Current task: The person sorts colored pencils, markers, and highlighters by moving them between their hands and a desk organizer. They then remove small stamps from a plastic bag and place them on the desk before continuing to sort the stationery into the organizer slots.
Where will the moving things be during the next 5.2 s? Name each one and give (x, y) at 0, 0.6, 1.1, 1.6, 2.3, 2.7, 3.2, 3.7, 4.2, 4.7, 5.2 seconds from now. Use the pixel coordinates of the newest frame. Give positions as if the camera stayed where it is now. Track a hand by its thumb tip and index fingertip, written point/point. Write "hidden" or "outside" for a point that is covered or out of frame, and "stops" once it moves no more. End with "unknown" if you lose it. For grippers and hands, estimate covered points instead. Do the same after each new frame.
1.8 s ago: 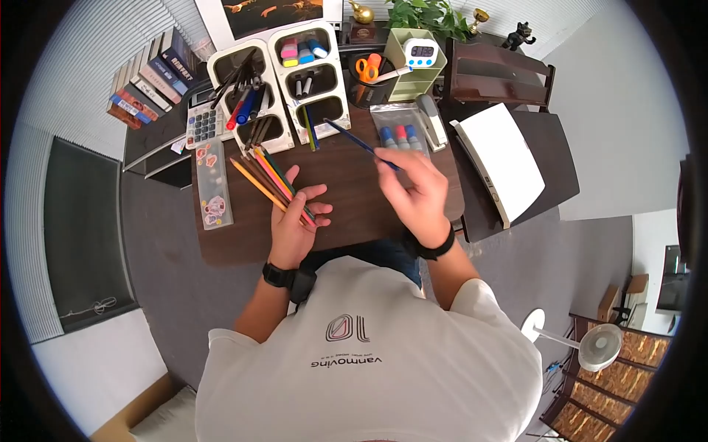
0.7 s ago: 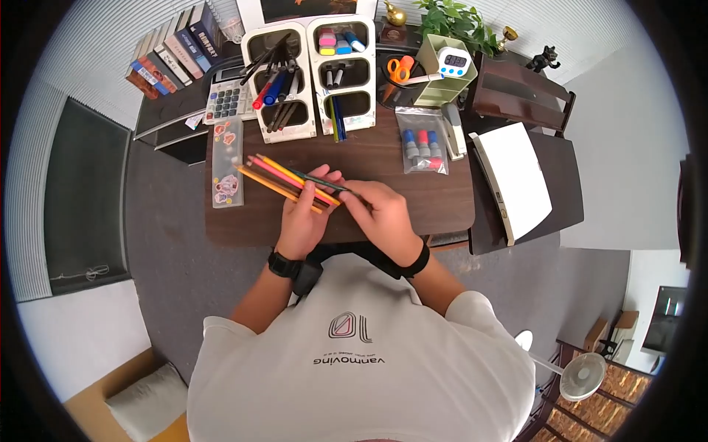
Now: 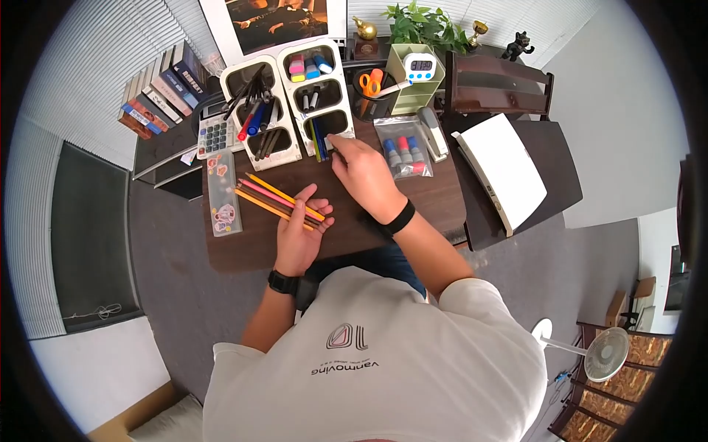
yellow pencil: (283, 196) (288, 198) (357, 140) (326, 132) stops
pink pencil: (274, 197) (274, 198) (278, 181) (289, 203) (342, 162) (332, 129) (328, 137) stops
dark brown pencil: hidden hidden (273, 193) (280, 200) (300, 212) (287, 206) (308, 212) (378, 161) (337, 142) hidden hidden
brown pencil: (274, 203) (273, 205) (272, 197) (277, 204) (278, 205) (278, 208) (281, 212) (274, 206) (277, 205) (304, 202) (347, 142)
orange pencil: (273, 210) (274, 212) (270, 200) (272, 208) (272, 207) (272, 210) (273, 211) (272, 209) (272, 213) (279, 215) (282, 197)
left hand: (297, 200)/(313, 186) (301, 201)/(318, 186) (296, 199)/(312, 188) (289, 200)/(310, 200) (295, 200)/(317, 190) (291, 199)/(314, 192) (295, 201)/(317, 191) (295, 200)/(314, 192) (283, 200)/(307, 204) (294, 204)/(323, 191) (291, 202)/(311, 205)
right hand: (339, 155)/(335, 138) (325, 218)/(324, 209) (377, 167)/(377, 154) (336, 162)/(331, 141) (376, 180)/(377, 170) (346, 155)/(341, 137) (330, 211)/(330, 200) (384, 175)/(384, 161) (347, 158)/(343, 142) (348, 208)/(347, 198) (342, 154)/(348, 140)

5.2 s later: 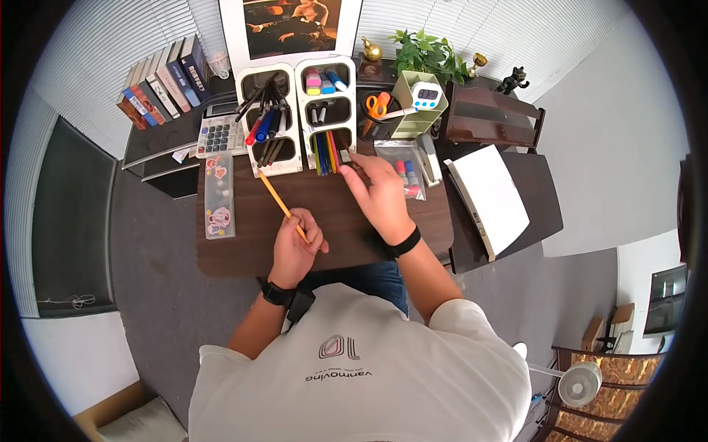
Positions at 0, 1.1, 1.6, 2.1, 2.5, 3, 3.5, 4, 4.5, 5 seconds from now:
orange pencil: (283, 207) (356, 155) (340, 149) (342, 152) (342, 152) hidden hidden hidden hidden hidden
white marker with black cap: (322, 113) (322, 113) (322, 113) (327, 115) (336, 222) (340, 222) (377, 213) (323, 122) hidden hidden
white marker with black cap: (314, 114) (314, 114) (314, 114) (324, 178) (333, 229) (338, 228) (349, 224) (340, 222) (331, 212) (322, 123)
left hand: (292, 212)/(312, 217) (303, 216)/(327, 220) (301, 214)/(324, 219) (299, 215)/(320, 217) (323, 225)/(326, 210) (324, 227)/(327, 219) (323, 229)/(330, 219) (319, 226)/(328, 222) (313, 223)/(318, 211) (305, 220)/(314, 207)
right hand: (348, 170)/(355, 158) (363, 175)/(367, 167) (342, 152)/(347, 139) (336, 126)/(338, 116) (358, 232)/(357, 220) (355, 235)/(354, 222) (384, 219)/(380, 209) (320, 130)/(317, 118) (332, 212)/(331, 203) (318, 132)/(318, 118)

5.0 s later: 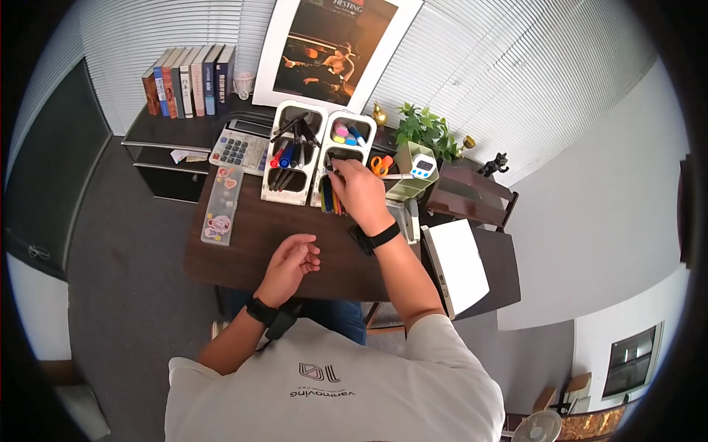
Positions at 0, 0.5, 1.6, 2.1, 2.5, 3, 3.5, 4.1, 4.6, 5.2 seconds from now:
yellow highlighter: (338, 138) hidden (370, 161) (314, 244) (315, 237) (365, 153) (339, 134) stops
pink highlighter: (342, 130) hidden (380, 156) (321, 197) (284, 224) (299, 241) (295, 246) (301, 244) (376, 149) (350, 136)
blue highlighter: hidden hidden (365, 172) (304, 251) (301, 246) (291, 255) (289, 259) (291, 261) (302, 257) (300, 252)
blue highlighter: hidden hidden (363, 178) (305, 261) (298, 255) (304, 274) (302, 275) (307, 276) (299, 264) (297, 265)
left hand: (303, 247)/(313, 237) (306, 248)/(317, 243) (305, 250)/(316, 242) (311, 247)/(319, 236) (298, 239)/(306, 228) (300, 237)/(309, 232) (295, 241)/(305, 227) (297, 240)/(309, 227) (296, 235)/(305, 223) (293, 239)/(295, 222)
right hand: (335, 174)/(337, 162) (356, 147)/(340, 125) (394, 198)/(400, 177) (332, 266)/(337, 250) (335, 258)/(339, 243) (375, 169)/(381, 154) (353, 200)/(353, 193) (318, 264)/(319, 244) (373, 163)/(387, 155) (320, 253)/(324, 233)

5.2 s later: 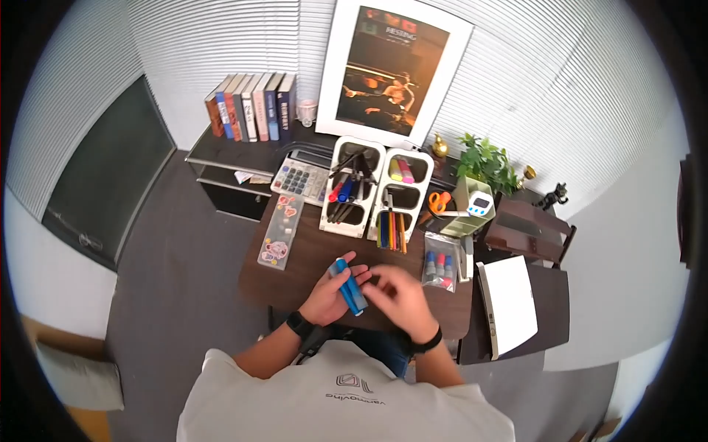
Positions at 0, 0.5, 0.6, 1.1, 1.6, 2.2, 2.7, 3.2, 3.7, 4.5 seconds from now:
blue highlighter: (352, 283) (387, 272) (408, 251) (417, 174) stops
blue highlighter: (347, 295) (350, 295) (351, 294) (350, 296) (359, 292) (402, 167) stops
bunch of dark pencils: (355, 164) (355, 164) (355, 164) (355, 164) (355, 164) (355, 164) (353, 164) (354, 159) (344, 270) (383, 280)
left hand: (345, 270)/(350, 254) (345, 264)/(359, 257) (343, 262)/(357, 255) (345, 267)/(356, 257) (340, 260)/(363, 262) (339, 263)/(361, 265) (342, 265)/(363, 266) (341, 266)/(362, 267) (346, 259)/(358, 265) (386, 298)/(384, 281)
right hand: (369, 287)/(375, 269) (407, 284)/(412, 273) (429, 268)/(435, 256) (414, 189)/(426, 179) (362, 313)/(367, 293) (410, 189)/(421, 176) (355, 187)/(355, 163) (344, 172)/(345, 162) (360, 308)/(361, 294) (376, 288)/(386, 279)

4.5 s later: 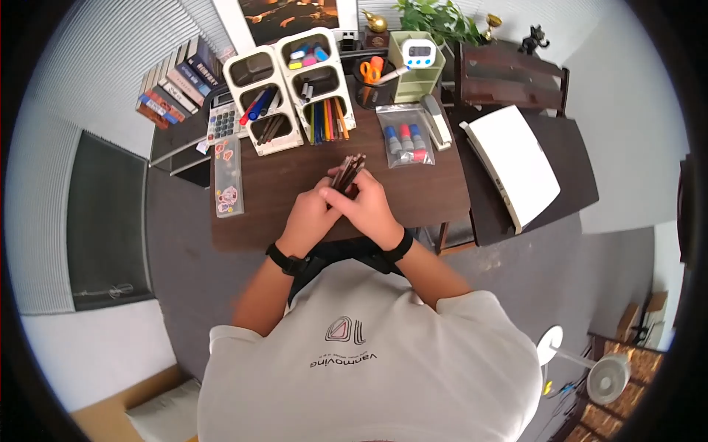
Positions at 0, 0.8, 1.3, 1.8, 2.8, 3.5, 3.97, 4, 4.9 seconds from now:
bunch of dark pencils: (345, 179) (328, 173) (292, 165) (293, 171) (236, 147) (248, 168) (271, 185) (272, 186) (265, 184)
dark pencil: hidden (350, 192) (317, 172) (316, 182) (252, 83) (245, 78) (260, 75) (260, 75) hidden
left hand: (345, 198)/(338, 181) (337, 193)/(339, 198) (305, 183)/(311, 188) (309, 189)/(310, 185) (244, 156)/(246, 146) (255, 174)/(257, 166) (278, 187)/(285, 176) (278, 187)/(287, 177) (269, 188)/(275, 178)
right hand: (327, 192)/(338, 177) (352, 183)/(343, 171) (320, 220)/(322, 196) (319, 239)/(314, 216) (238, 101)/(236, 86) (239, 114)/(233, 93) (296, 206)/(295, 191) (298, 206)/(296, 191) (259, 91)/(252, 81)

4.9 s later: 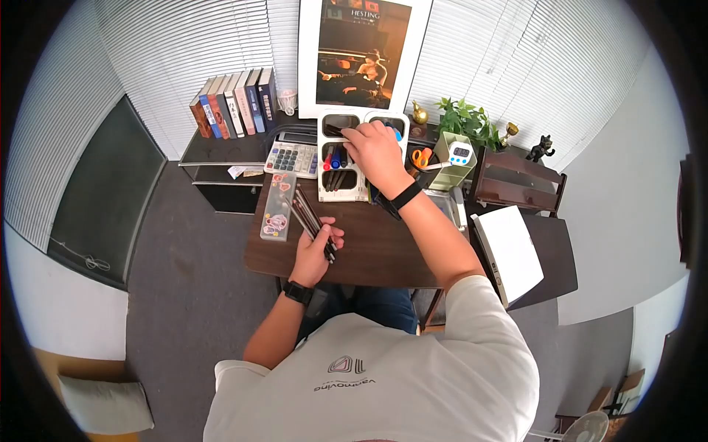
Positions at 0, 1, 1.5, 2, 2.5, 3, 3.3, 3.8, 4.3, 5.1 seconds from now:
dark pencil: hidden hidden (368, 164) (335, 134) hidden hidden hidden hidden hidden hidden
dark pencil: hidden hidden hidden hidden (333, 226) (342, 141) (337, 135) hidden hidden hidden
dark pencil: hidden hidden hidden hidden hidden hidden hidden (334, 229) (345, 139) hidden
left hand: (325, 226)/(331, 219) (311, 220)/(326, 215) (318, 220)/(331, 214) (312, 220)/(327, 212) (324, 224)/(338, 215) (311, 220)/(325, 216) (308, 219)/(326, 215) (315, 221)/(336, 215) (306, 220)/(328, 214) (302, 221)/(327, 212)
right hand: (350, 146)/(349, 136) (331, 241)/(337, 235) (377, 184)/(377, 170) (342, 160)/(342, 144) (359, 234)/(359, 227) (350, 149)/(350, 140) (346, 158)/(347, 144) (362, 237)/(362, 230) (354, 147)/(354, 137) (337, 234)/(341, 227)

